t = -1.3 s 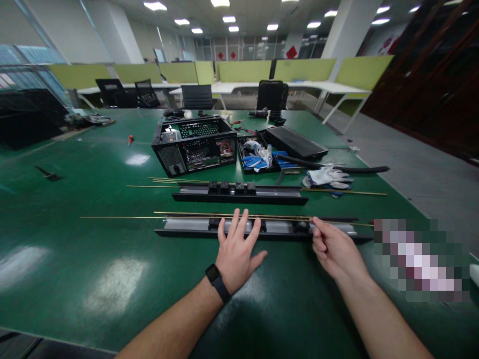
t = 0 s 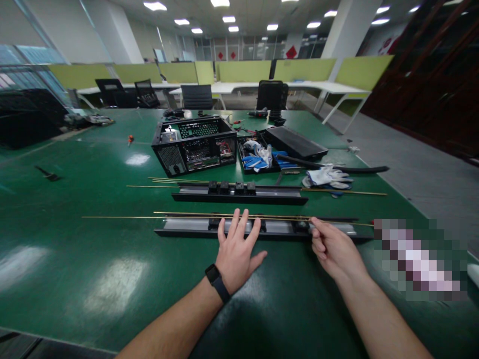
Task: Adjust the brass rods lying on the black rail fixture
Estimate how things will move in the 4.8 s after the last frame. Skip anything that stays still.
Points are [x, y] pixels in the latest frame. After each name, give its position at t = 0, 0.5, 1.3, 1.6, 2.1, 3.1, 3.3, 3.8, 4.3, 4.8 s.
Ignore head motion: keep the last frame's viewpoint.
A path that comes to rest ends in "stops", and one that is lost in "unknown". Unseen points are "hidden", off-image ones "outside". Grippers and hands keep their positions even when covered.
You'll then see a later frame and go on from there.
long thin brass rod: [233, 218] [233, 219] [234, 218] [237, 219] [237, 218] [239, 218] [239, 218] [241, 219] stops

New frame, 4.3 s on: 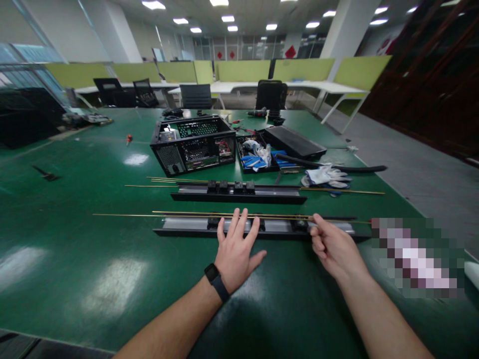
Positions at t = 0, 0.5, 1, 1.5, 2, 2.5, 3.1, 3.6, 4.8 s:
long thin brass rod: [242, 217] [242, 217] [245, 217] [244, 217] [244, 218] [246, 218] [248, 218] stops

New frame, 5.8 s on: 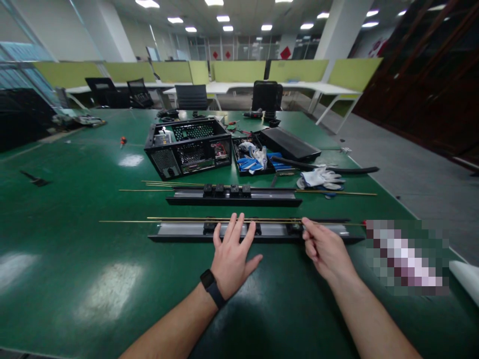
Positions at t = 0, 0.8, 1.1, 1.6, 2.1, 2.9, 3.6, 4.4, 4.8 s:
long thin brass rod: [248, 222] [251, 221] [251, 221] [252, 221] [253, 221] [253, 222] [254, 222] [256, 222] [258, 222]

